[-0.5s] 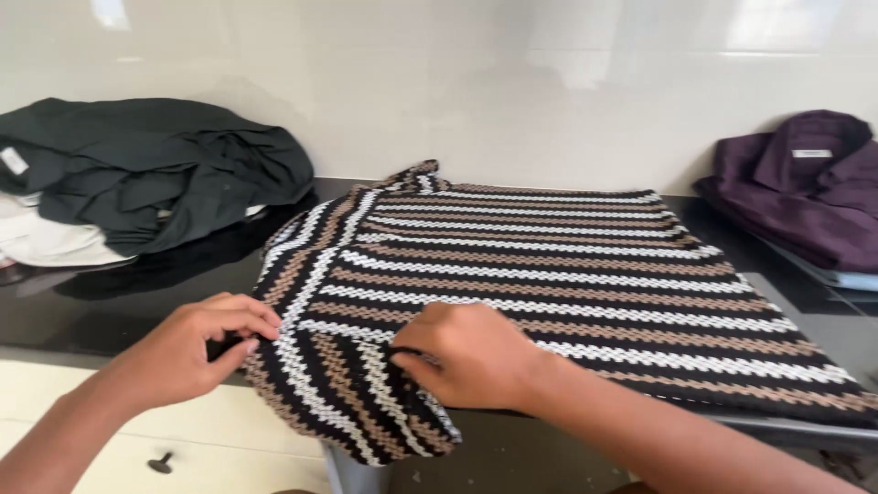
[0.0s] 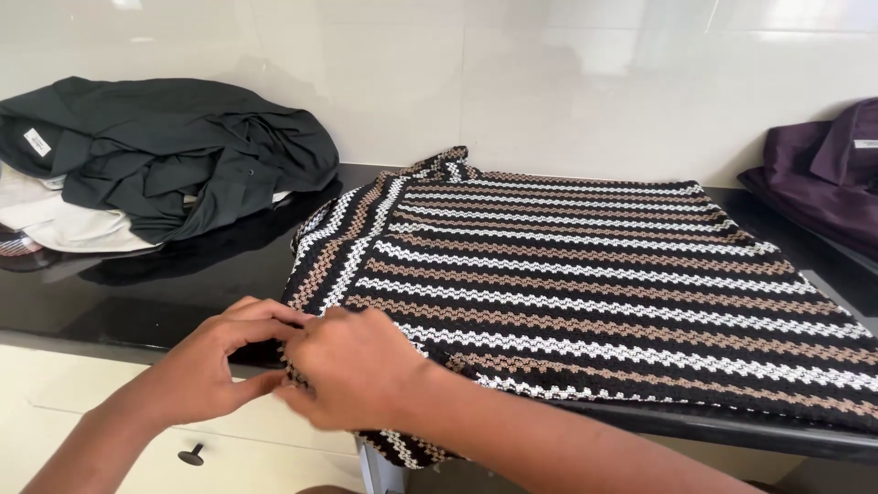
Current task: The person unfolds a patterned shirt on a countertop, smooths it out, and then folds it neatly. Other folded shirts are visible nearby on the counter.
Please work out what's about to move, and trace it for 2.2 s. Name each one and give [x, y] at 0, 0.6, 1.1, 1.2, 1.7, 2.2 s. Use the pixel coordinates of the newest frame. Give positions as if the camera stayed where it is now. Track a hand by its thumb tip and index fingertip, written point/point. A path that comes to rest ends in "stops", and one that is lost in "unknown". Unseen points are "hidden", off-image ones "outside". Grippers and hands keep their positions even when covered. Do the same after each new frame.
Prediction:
left hand: [284, 384]/[307, 341] [283, 375]/[302, 354] [290, 368]/[309, 344] [287, 368]/[307, 343] [297, 368]/[301, 353] [299, 365]/[302, 352]
right hand: [284, 396]/[318, 370] [314, 408]/[326, 377] [365, 395]/[375, 360] [370, 390]/[382, 359] [345, 333]/[405, 336] [459, 337]/[463, 321]

